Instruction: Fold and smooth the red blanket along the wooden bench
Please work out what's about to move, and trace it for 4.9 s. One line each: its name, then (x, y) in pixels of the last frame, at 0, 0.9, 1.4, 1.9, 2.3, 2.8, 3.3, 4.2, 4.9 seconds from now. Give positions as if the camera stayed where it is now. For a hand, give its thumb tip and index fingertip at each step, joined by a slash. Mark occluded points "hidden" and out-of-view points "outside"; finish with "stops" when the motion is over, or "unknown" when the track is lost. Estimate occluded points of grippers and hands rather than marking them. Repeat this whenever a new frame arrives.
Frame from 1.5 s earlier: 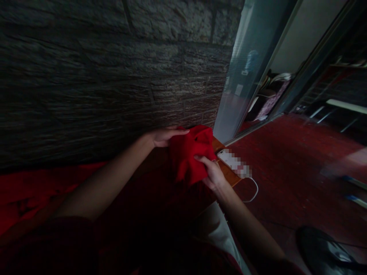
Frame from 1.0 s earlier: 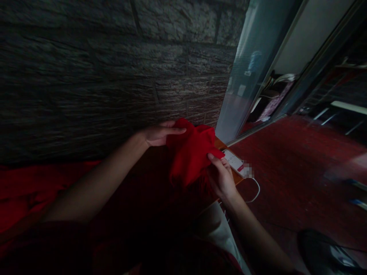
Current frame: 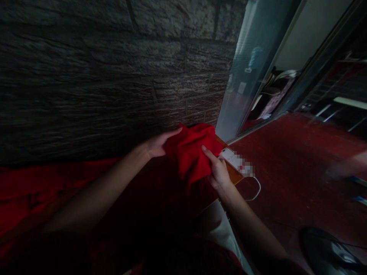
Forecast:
long red fringed blanket: (183, 168) (181, 169) (180, 170) (179, 173) (174, 173) (173, 177) (173, 183) (170, 187) (175, 185)
left hand: (185, 132)/(190, 137) (180, 138)/(182, 135) (182, 140)/(183, 137) (182, 144)/(182, 141) (187, 143)/(186, 140) (176, 151)/(176, 150) (176, 160)/(180, 157) (175, 167)/(177, 165) (183, 160)/(181, 162)
right hand: (204, 147)/(205, 142) (202, 151)/(200, 150) (200, 152)/(196, 148) (192, 168)/(188, 163) (201, 156)/(190, 155) (203, 161)/(194, 158) (209, 153)/(200, 149) unknown

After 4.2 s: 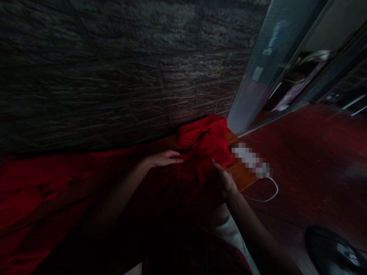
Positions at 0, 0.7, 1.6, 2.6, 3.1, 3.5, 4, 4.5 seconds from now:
long red fringed blanket: (178, 183) (183, 182) (178, 185) (179, 182) (179, 180) (179, 178) (182, 175) (174, 188)
left hand: (184, 163)/(185, 160) (192, 155)/(190, 156) (181, 167)/(183, 164) (194, 152)/(195, 146) (191, 145)/(189, 142) (186, 140)/(183, 130) (188, 146)/(183, 136) (178, 162)/(176, 164)

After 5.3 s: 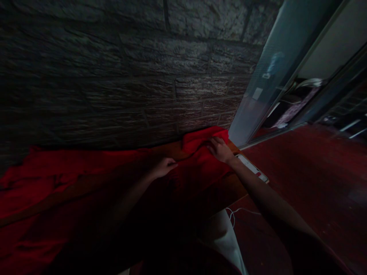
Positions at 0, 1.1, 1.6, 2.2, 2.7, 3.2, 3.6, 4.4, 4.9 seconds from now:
long red fringed blanket: (175, 189) (161, 193) (161, 191) (135, 201) (134, 204) (158, 188) (160, 191) (157, 189) (154, 192)
left hand: (179, 165)/(178, 168) (192, 185)/(183, 169) (195, 179)/(185, 163) (195, 179)/(184, 163) (195, 180)/(184, 163) (194, 176)/(186, 162) (197, 188)/(199, 182) (193, 177)/(194, 175) (184, 187)/(186, 178)
right hand: (209, 147)/(207, 140) (205, 150)/(202, 143) (203, 157)/(204, 147) (208, 157)/(210, 146) (208, 157)/(210, 146) (213, 153)/(212, 145) (222, 181)/(217, 165) (221, 167)/(219, 157) (225, 166)/(222, 156)

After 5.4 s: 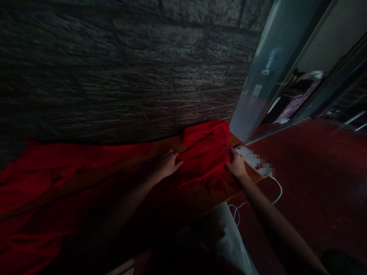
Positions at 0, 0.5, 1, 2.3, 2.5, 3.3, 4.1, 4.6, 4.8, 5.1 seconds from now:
long red fringed blanket: (158, 187) (159, 186) (159, 186) (151, 184) (151, 187) (149, 192) (147, 188) (149, 193) (148, 193) (143, 195)
left hand: (182, 161)/(180, 157) (180, 153)/(181, 155) (180, 155)/(181, 154) (178, 175)/(189, 165) (173, 166)/(180, 157) (177, 181)/(175, 179) (189, 175)/(187, 175) (162, 153)/(170, 153) (169, 161)/(168, 158) (163, 167)/(164, 167)

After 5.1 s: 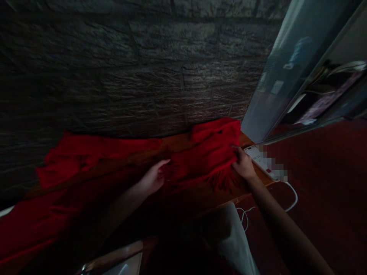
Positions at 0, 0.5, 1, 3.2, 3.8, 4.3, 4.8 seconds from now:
long red fringed blanket: (150, 186) (154, 178) (151, 181) (166, 180) (167, 179) (145, 188) (147, 189)
left hand: (169, 162)/(170, 161) (169, 151)/(161, 140) (184, 174)/(181, 153) (83, 213)/(75, 193) (90, 205)/(72, 188) (81, 216)/(78, 213) (24, 241)/(15, 235)

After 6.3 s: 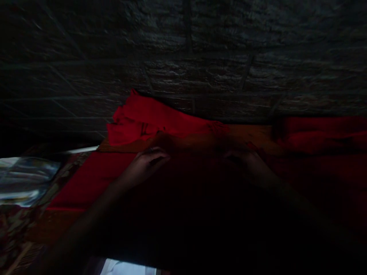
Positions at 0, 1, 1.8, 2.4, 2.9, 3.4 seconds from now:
right hand: (225, 160)/(222, 160) (225, 161)/(223, 161) (225, 156)/(223, 157) (224, 155)/(221, 156) (236, 162)/(234, 160) (243, 159)/(238, 160)

